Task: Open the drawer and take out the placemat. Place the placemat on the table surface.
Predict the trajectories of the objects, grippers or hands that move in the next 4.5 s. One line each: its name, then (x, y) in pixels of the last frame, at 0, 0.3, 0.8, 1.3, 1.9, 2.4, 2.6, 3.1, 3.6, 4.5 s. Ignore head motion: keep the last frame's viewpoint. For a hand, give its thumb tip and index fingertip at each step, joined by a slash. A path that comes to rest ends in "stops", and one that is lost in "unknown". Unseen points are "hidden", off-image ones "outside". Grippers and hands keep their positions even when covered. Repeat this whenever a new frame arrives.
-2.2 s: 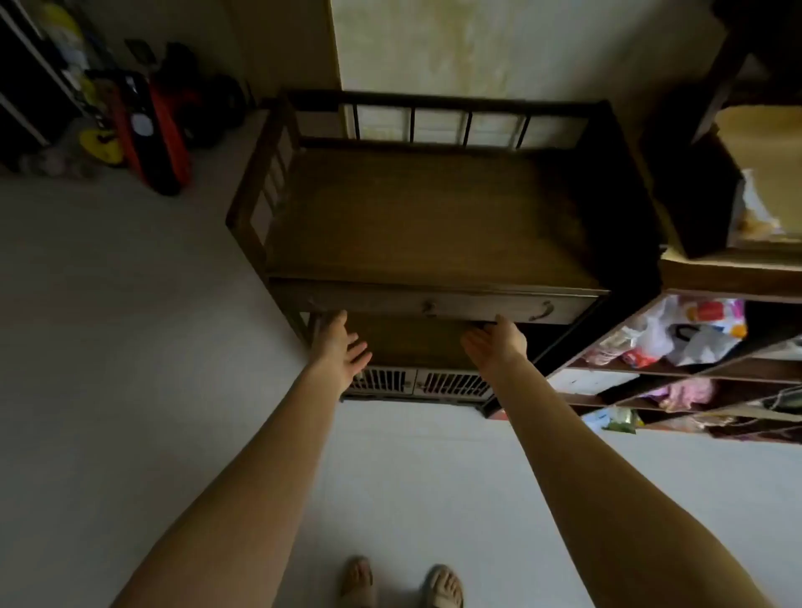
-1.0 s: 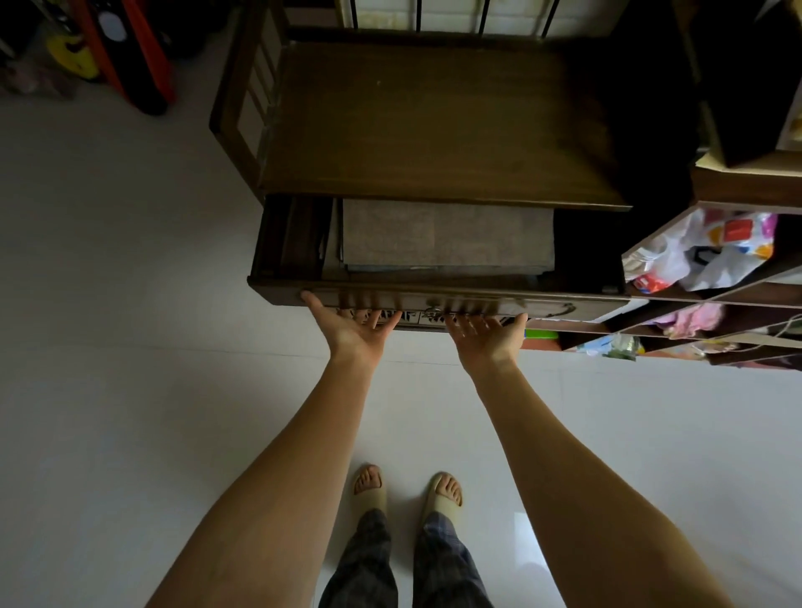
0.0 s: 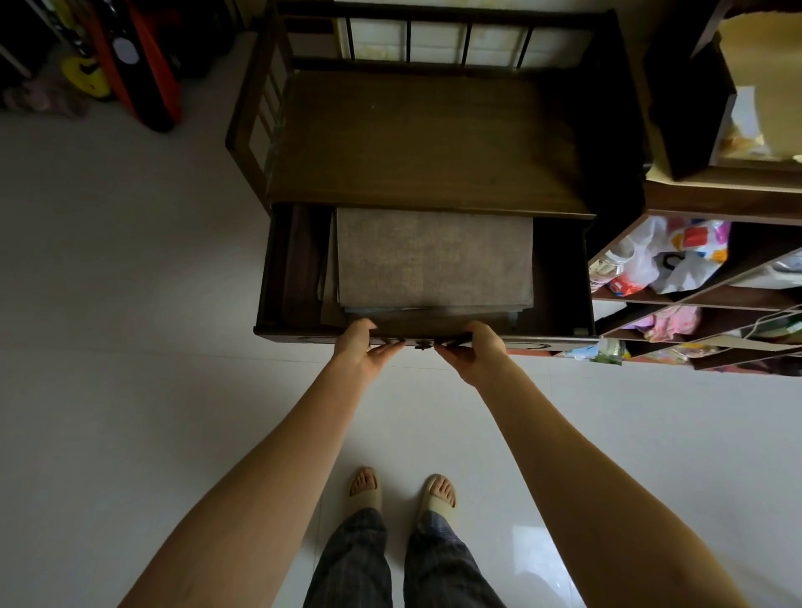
stack of placemats: (432, 263) (432, 263) (432, 263) (424, 250) (438, 232) (438, 206) (436, 188) (640, 305) outside hidden
left hand: (384, 326)/(378, 321) (366, 326)/(377, 334) (343, 248)/(315, 256) (361, 243)/(331, 265) (351, 226)/(352, 245) (333, 212)/(312, 194) (387, 227)/(347, 146) (588, 228)/(583, 138) unknown
right hand: (455, 328)/(450, 331) (488, 319)/(471, 324) (391, 285)/(398, 231) (374, 309)/(389, 239) (380, 303)/(383, 231) (416, 228)/(411, 208) (437, 205)/(448, 185) (671, 302)/(714, 261) unknown

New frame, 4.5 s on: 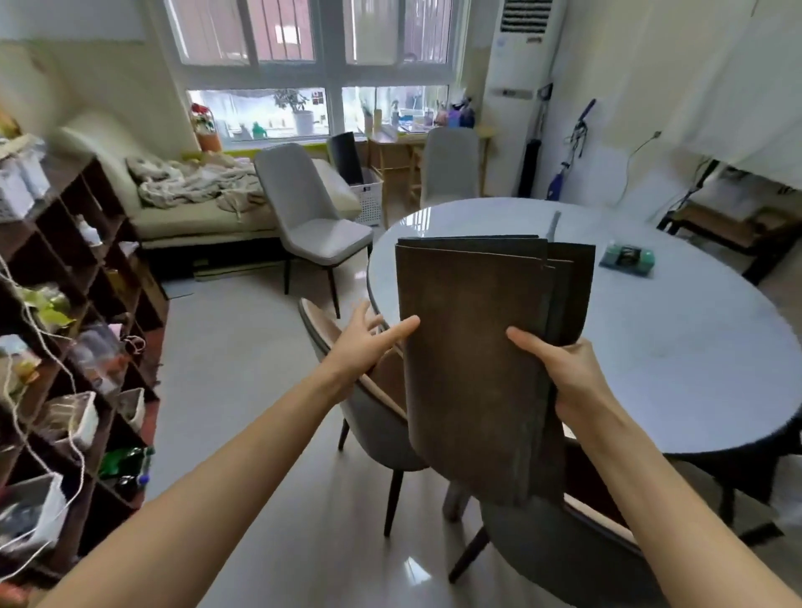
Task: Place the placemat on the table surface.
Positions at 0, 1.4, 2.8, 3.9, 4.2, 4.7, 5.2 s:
stack of placemats: (486, 364) (462, 347) (437, 309) (419, 298) stops
brown placemat: hidden (454, 323) (436, 287) (502, 299) (561, 351) (641, 380) (651, 331)
left hand: (415, 320)/(373, 295) (402, 349)/(433, 313) (410, 293)/(395, 288) (454, 278)/(451, 297) (504, 328)/(510, 328) (573, 343)/(578, 339) (591, 313)/(596, 312)
right hand: (507, 327)/(513, 319) (491, 323)/(498, 349) (468, 321)/(479, 327) (557, 315)/(554, 308) (644, 380)/(644, 375) (767, 419)/(764, 406) (756, 347)/(754, 341)

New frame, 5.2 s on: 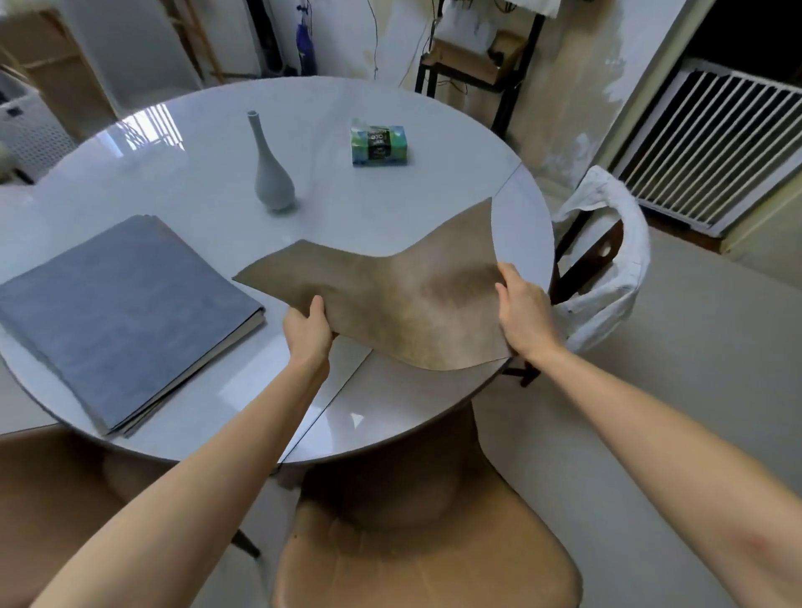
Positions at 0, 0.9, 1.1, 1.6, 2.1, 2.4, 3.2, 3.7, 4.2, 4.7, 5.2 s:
brown placemat: (395, 298) (385, 332) (385, 332) (381, 337) (388, 333) stops
left hand: (319, 300)/(325, 294) (372, 411)/(376, 416) (369, 418)/(375, 418) (361, 426)/(374, 425) (371, 421)/(382, 421) (376, 420)/(385, 421) (378, 425)/(386, 422) (377, 423)/(389, 420) (379, 418)/(389, 421) (396, 383)/(366, 360) (392, 344)/(366, 340)
right hand: (501, 281)/(498, 269) (457, 376)/(439, 348) (457, 374)/(439, 350) (448, 382)/(438, 361) (455, 377)/(452, 358) (461, 373)/(457, 354) (463, 375)/(459, 355) (467, 368)/(456, 344) (470, 368)/(457, 341) (412, 370)/(403, 340) (469, 311)/(475, 287)

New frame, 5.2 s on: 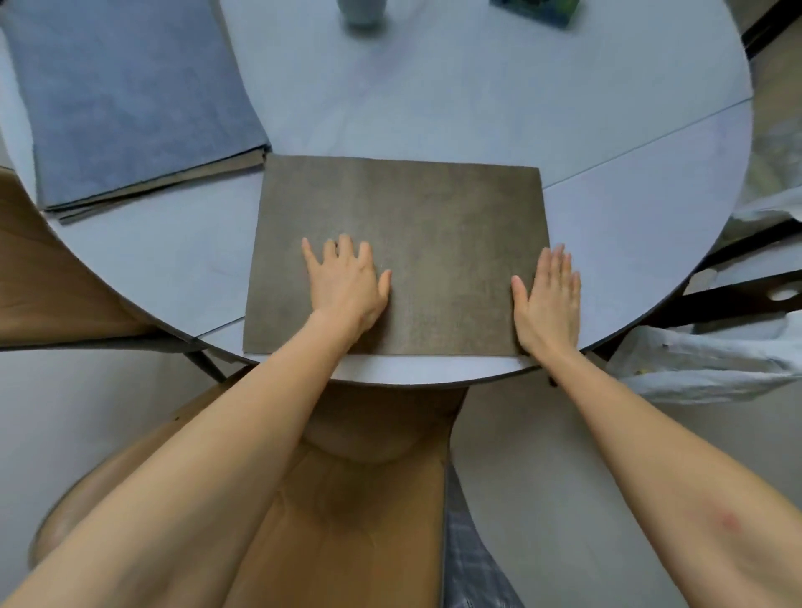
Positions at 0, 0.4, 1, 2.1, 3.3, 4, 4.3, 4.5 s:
blue-gray placemat: (132, 94) (132, 94) (132, 94) (132, 94) (132, 94) (47, 14) (64, 44) (157, 42)
left hand: (388, 268)/(363, 247) (426, 226)/(417, 190) (342, 196)/(332, 162) (313, 318)/(300, 272) outside outside outside outside
right hand: (519, 277)/(551, 249) (446, 202)/(451, 168) (367, 238)/(385, 200) (410, 337)/(412, 297) (43, 196)/(83, 151) outside outside outside

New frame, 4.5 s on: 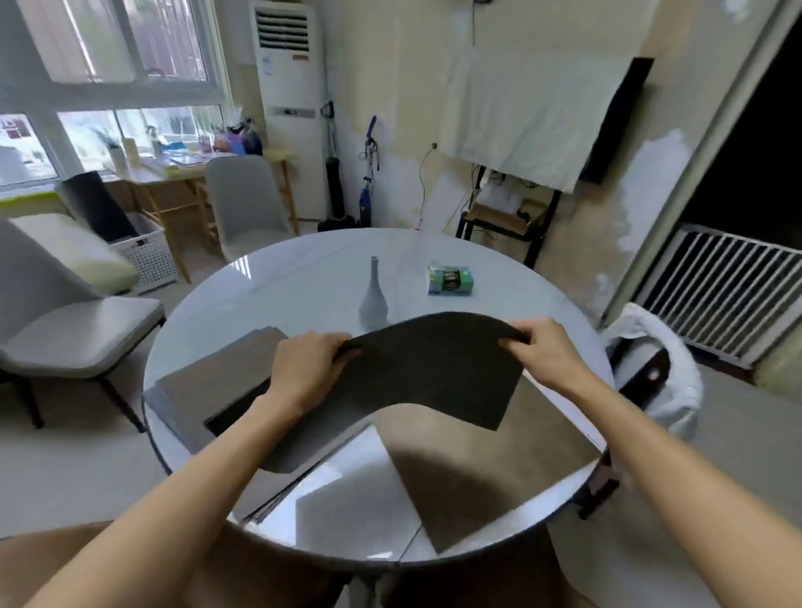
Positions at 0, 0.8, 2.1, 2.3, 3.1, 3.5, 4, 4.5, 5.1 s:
blue-gray placemat: (395, 374) outside (615, 302) (572, 294) (537, 323) (533, 324) (541, 322) (547, 320) (550, 319)
left hand: (358, 343)/(359, 343) outside (641, 250)/(626, 255) (593, 252)/(581, 259) (574, 342)/(568, 342) (574, 337)/(556, 333) (588, 347)/(566, 331) (592, 348)/(570, 331) (589, 338)/(571, 331)
right hand: (502, 345)/(491, 347) outside (657, 240)/(644, 243) (608, 239)/(600, 248) (562, 295)/(554, 299) (557, 303)/(553, 308) (565, 305)/(561, 310) (571, 306)/(565, 310) (573, 307)/(565, 310)

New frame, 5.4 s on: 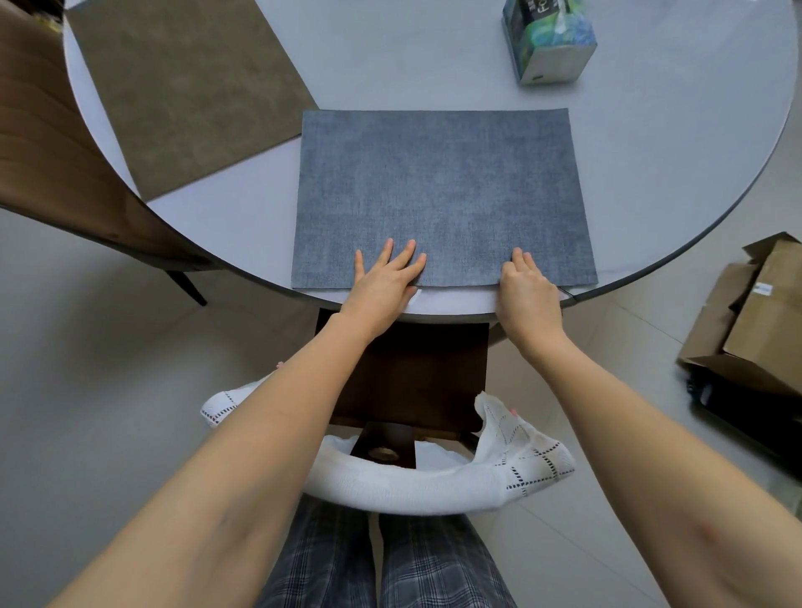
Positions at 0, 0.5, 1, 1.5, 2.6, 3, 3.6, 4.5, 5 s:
left hand: (415, 282)/(422, 248) (413, 281)/(423, 247) (419, 284)/(424, 250) (449, 234)/(441, 197) (426, 120)/(429, 107) (365, 132)/(344, 100) (336, 237)/(319, 200) (212, 238)/(212, 236) outside
right hand: (520, 288)/(512, 268) (521, 288)/(513, 271) (507, 286)/(512, 276) (515, 241)/(530, 208) (458, 145)/(479, 118) (429, 159)/(450, 129) (429, 157)/(451, 129) (373, 225)/(390, 253) outside

